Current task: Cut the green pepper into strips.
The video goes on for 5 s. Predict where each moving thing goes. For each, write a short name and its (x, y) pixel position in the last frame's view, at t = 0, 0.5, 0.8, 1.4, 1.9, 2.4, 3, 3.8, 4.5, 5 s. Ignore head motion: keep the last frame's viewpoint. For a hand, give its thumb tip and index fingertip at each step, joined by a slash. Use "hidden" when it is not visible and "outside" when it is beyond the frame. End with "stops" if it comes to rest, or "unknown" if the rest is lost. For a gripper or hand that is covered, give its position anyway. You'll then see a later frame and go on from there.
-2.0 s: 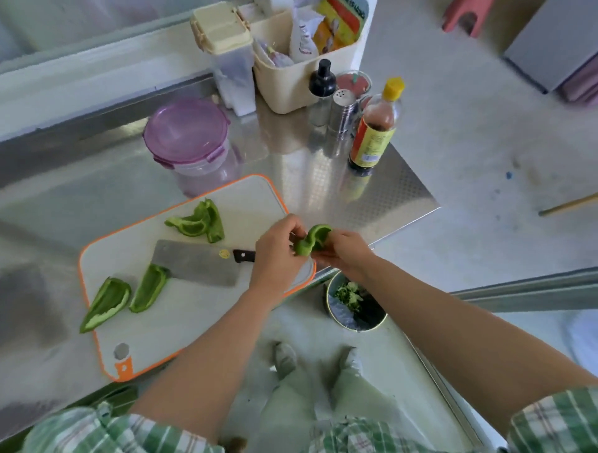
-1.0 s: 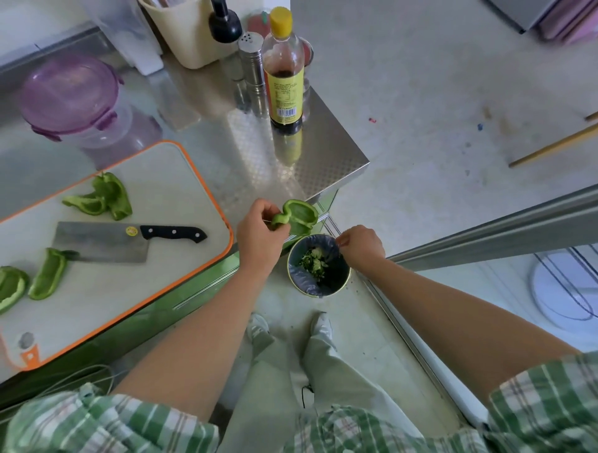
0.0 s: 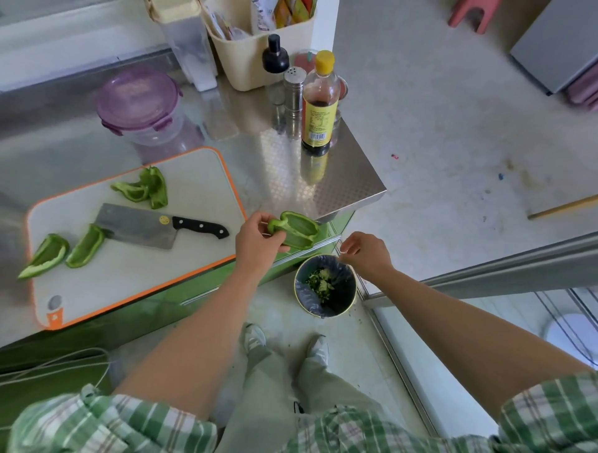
cleaver with black handle: (149, 227) (149, 227) (149, 227) (145, 228) (139, 200) (180, 164) (189, 167) (199, 171) (195, 179) (179, 174)
green pepper half with central rib: (295, 230) (272, 222) (214, 208) (67, 201) (72, 200) (99, 199) (92, 205) stops
narrow green pepper piece: (156, 187) (156, 187) (156, 187) (156, 187) (156, 187) (156, 187) (154, 181) (172, 181) (178, 196) (173, 201)
curved pointed green pepper piece: (131, 191) (131, 191) (131, 191) (131, 191) (131, 191) (131, 191) (118, 174) (52, 162) outside outside
left hand: (280, 235)/(278, 224) (254, 226)/(253, 216) (176, 204)/(192, 205) (48, 208)/(49, 217) (52, 209)/(66, 213) (78, 202)/(59, 198) (141, 198)/(137, 180) (161, 201)/(160, 196) (176, 211)/(173, 194) (158, 207)/(168, 202)
right hand: (340, 258)/(341, 253) (321, 218)/(305, 228) (227, 213)/(224, 201) (161, 228)/(160, 214) (162, 206)/(162, 200) (195, 177)/(197, 173) (203, 179)/(208, 176) (213, 182)/(218, 181) (212, 193)/(212, 190) (200, 187)/(202, 185)

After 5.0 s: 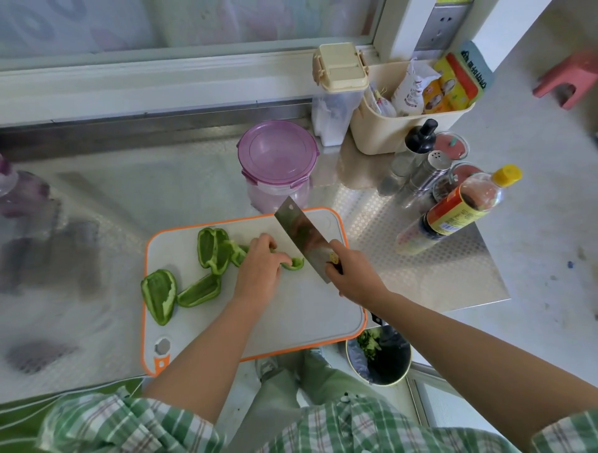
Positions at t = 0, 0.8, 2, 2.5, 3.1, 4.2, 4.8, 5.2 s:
cleaver with black handle: (306, 238) (300, 239) (296, 237) (292, 243) (293, 228) (292, 227) (285, 233) (296, 227)
narrow green pepper piece: (292, 263) (292, 259) (282, 254) (283, 253) (281, 252) (285, 248) (283, 246) (283, 255)
left hand: (276, 267)/(289, 264) (294, 255)/(283, 269) (284, 262)/(276, 247) (288, 260)/(276, 248) (288, 264)/(277, 251) stops
right hand: (330, 262)/(333, 259) (326, 262)/(324, 257) (317, 260)/(318, 254) (316, 264)/(315, 258) (310, 256)/(314, 253) (310, 253)/(314, 251) (314, 261)/(307, 252) (311, 256)/(316, 252)

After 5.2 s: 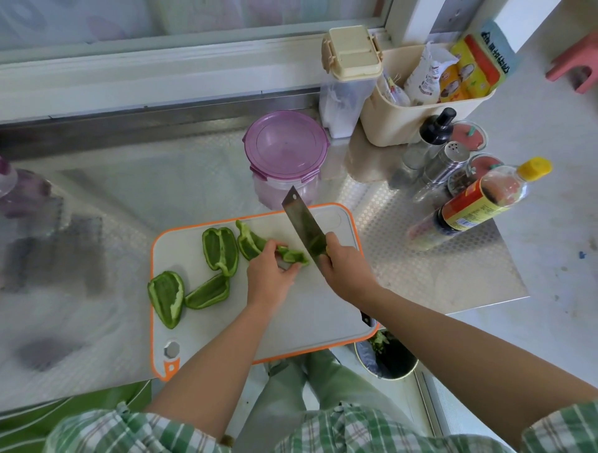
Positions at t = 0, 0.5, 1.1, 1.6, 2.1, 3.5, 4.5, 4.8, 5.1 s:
cleaver with black handle: (306, 225) (305, 231) (309, 224) (304, 230) (307, 228) (294, 233) (296, 231) (310, 225) (306, 235)
left hand: (301, 263)/(288, 252) (305, 261)/(294, 252) (288, 256)/(287, 251) (294, 256)/(293, 251) (294, 251)/(291, 248) (287, 260)/(284, 262) (290, 261)/(286, 268) (292, 262)/(286, 273) (293, 263)/(291, 272)

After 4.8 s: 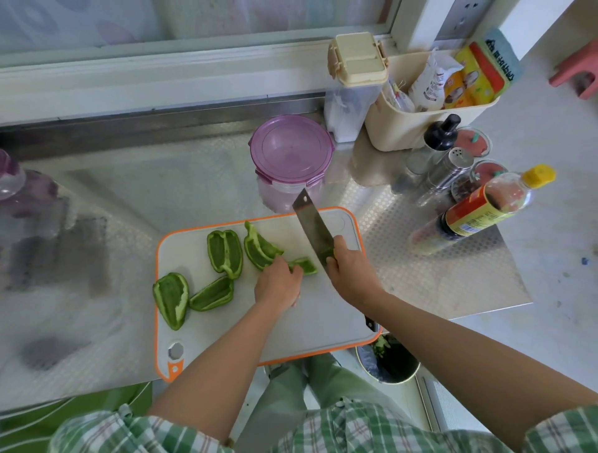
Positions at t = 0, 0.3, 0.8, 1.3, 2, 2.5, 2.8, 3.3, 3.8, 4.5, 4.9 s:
cleaver with black handle: (315, 229) (311, 239) (309, 226) (304, 238) (306, 236) (296, 233) (305, 232) (300, 241) (299, 231) (302, 238) (302, 230)
left hand: (296, 266)/(290, 276) (297, 266)/(294, 276) (296, 269)/(291, 279) (295, 265)/(294, 277) (294, 265)/(288, 273) (298, 267)/(288, 274) (293, 269)/(283, 271) (292, 268)/(277, 267) (292, 268)/(280, 265) stops
right hand: (330, 257)/(333, 253) (328, 266)/(332, 262) (325, 254)/(329, 249) (326, 267)/(326, 258) (325, 264)/(330, 261) (322, 265)/(320, 256) (323, 261)/(328, 258) (318, 267)/(321, 257) (317, 260)/(321, 254) (324, 267)/(323, 256) (322, 260)/(323, 254)

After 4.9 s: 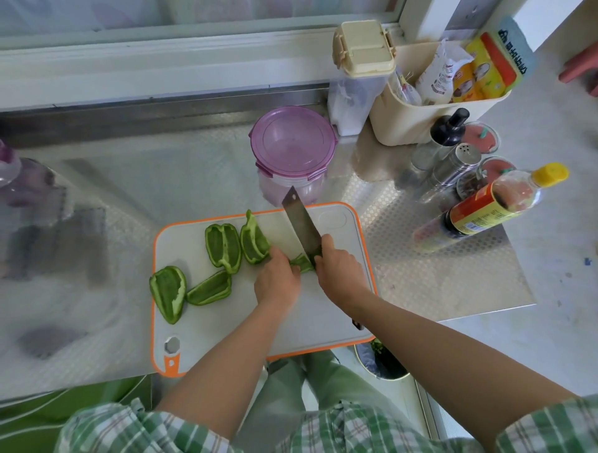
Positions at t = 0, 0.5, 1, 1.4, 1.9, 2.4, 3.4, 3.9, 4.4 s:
cleaver with black handle: (303, 225) (297, 234) (297, 232) (302, 232) (291, 239) (296, 236) (295, 234) (293, 238) (296, 230)
right hand: (323, 256)/(324, 250) (321, 263)/(321, 259) (320, 262)/(321, 254) (321, 262)/(324, 254) (321, 267)/(316, 255) (316, 265)/(317, 248) (313, 262)/(318, 252) (317, 268)/(316, 259) (316, 260)/(317, 255)

